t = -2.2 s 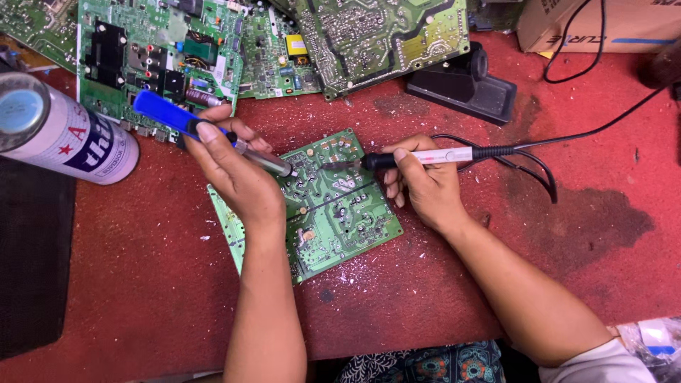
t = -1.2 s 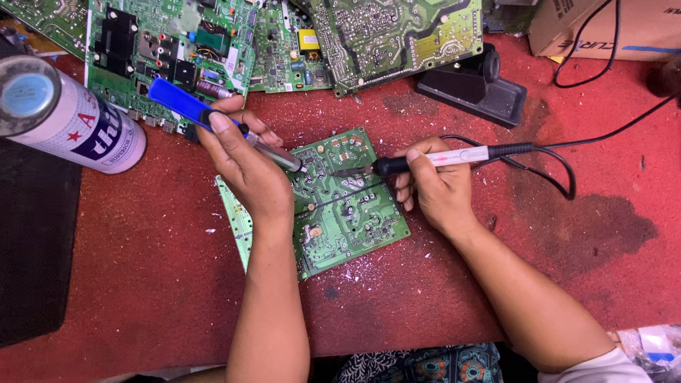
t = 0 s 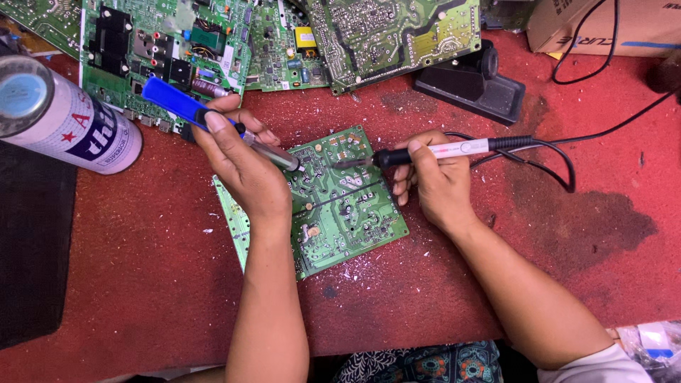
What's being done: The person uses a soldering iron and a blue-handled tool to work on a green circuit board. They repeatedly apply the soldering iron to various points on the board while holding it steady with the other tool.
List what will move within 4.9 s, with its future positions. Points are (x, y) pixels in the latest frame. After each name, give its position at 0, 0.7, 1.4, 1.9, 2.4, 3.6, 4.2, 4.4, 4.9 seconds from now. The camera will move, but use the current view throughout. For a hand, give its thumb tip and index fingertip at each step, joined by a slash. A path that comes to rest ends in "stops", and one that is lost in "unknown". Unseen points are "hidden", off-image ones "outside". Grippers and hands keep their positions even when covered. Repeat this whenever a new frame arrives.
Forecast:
white and black soldering iron: (443, 151) (437, 152) (438, 148) (437, 149) (413, 212) (420, 219) (415, 219) (420, 216) (429, 204)
right hand: (413, 144)/(400, 148) (407, 143)/(394, 146) (411, 140)/(396, 145) (411, 138)/(394, 142) (379, 201)/(371, 192) (391, 208)/(380, 201) (384, 208)/(374, 201) (389, 206)/(380, 199) (397, 195)/(388, 187)

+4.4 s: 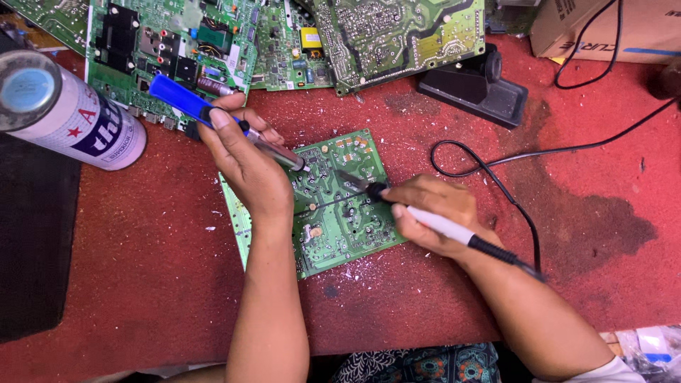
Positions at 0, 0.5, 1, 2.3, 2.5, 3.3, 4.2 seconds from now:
white and black soldering iron: (424, 217) (432, 205) (441, 157) (446, 149) (445, 149) (409, 117) (429, 151)
right hand: (393, 207)/(384, 199) (401, 196)/(392, 188) (414, 149)/(399, 150) (420, 141)/(406, 144) (420, 141)/(405, 144) (373, 119)/(369, 135) (397, 142)/(376, 146)

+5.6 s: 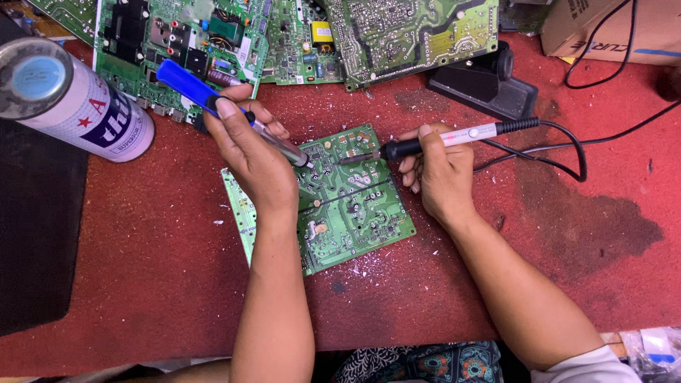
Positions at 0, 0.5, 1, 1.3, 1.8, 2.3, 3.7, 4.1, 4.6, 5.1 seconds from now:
white and black soldering iron: (450, 139) (442, 134) (437, 128) (433, 131) (436, 122) (438, 124) (435, 133) stops
right hand: (423, 128)/(404, 135) (408, 125)/(398, 135) (401, 123)/(390, 133) (397, 125)/(388, 135) (399, 118)/(387, 127) (404, 120)/(391, 126) (400, 129)/(385, 135) stops

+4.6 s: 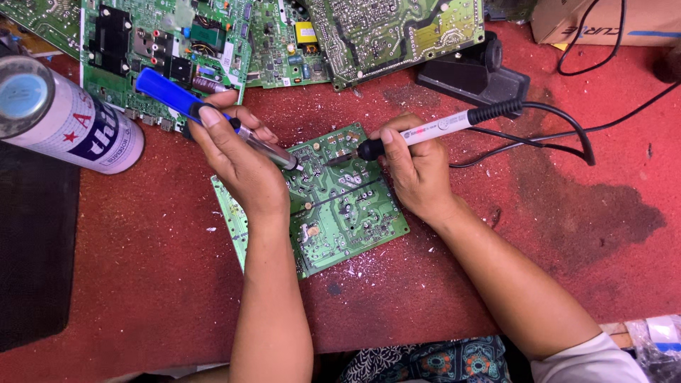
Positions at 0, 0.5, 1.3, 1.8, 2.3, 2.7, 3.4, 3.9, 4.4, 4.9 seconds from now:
white and black soldering iron: (424, 132) (425, 133) (424, 138) (422, 143) (424, 144) (426, 144) (424, 150) stops
blue-handled desoldering pump: (218, 119) (218, 120) (219, 119) (216, 121) (216, 120) (215, 120) (216, 120) (213, 121) (216, 127) (219, 134)
left hand: (204, 117)/(229, 97) (206, 118)/(230, 98) (206, 118)/(228, 99) (203, 119)/(227, 99) (203, 118)/(228, 99) (202, 118)/(227, 99) (204, 119)/(228, 99) (200, 119)/(226, 101) (236, 113)/(226, 100) (236, 120)/(223, 101)
right hand: (383, 132)/(370, 137) (387, 129)/(372, 136) (385, 133)/(374, 130) (385, 139)/(374, 141) (384, 140)/(373, 143) (391, 142)/(377, 142) (384, 147)/(372, 146) stops

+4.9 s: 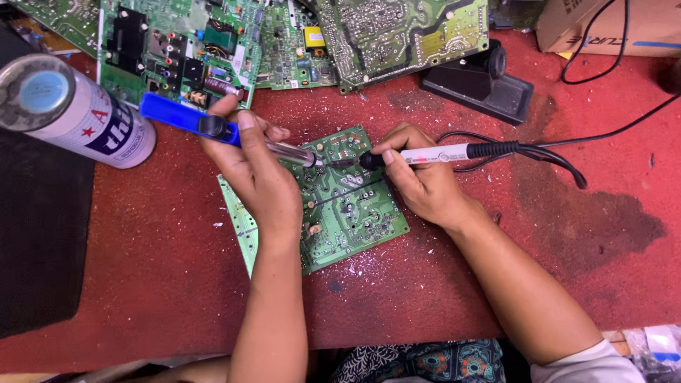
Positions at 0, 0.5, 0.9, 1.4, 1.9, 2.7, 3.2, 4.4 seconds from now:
white and black soldering iron: (421, 155) (422, 153) (425, 151) (439, 133) (461, 128) (439, 142) (435, 142) (412, 146)
blue-handled desoldering pump: (229, 133) (232, 143) (236, 143) (252, 144) (212, 151) (124, 192) (218, 146) (166, 158)
left hand: (246, 120)/(233, 102) (245, 134)/(233, 116) (249, 135)/(236, 116) (265, 136)/(252, 115) (230, 128)/(207, 116) (76, 197)/(64, 161) (189, 147)/(198, 120) (178, 140)/(136, 135)
right hand: (387, 151)/(377, 150) (388, 150)/(378, 149) (389, 148)/(378, 147) (409, 128)/(392, 135) (435, 117)/(414, 126) (409, 134)/(394, 139) (406, 134)/(390, 138) (377, 139)/(368, 135)

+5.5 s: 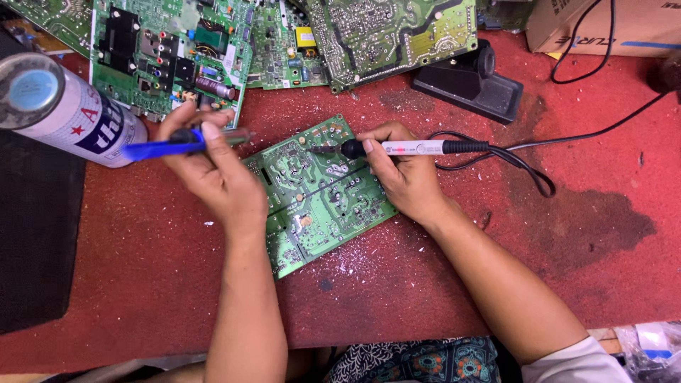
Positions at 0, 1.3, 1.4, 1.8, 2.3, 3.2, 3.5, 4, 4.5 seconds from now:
white and black soldering iron: (400, 148) (380, 117) (369, 108) (363, 82) (358, 83) (380, 166) (376, 181) (376, 182) (376, 175)
blue-handled desoldering pump: (194, 143) (204, 134) (202, 134) (205, 134) (210, 133) (193, 140) stops
left hand: (202, 128)/(183, 110) (216, 123)/(200, 104) (214, 123)/(198, 104) (215, 122)/(199, 104) (223, 122)/(210, 104) (207, 127)/(189, 109) stops
right hand: (366, 144)/(358, 138) (343, 121)/(345, 126) (335, 117)/(336, 124) (329, 93)/(335, 106) (325, 95)/(329, 108) (343, 158)/(336, 151) (339, 171)/(331, 164) (340, 171)/(333, 167) (342, 166)/(334, 164)

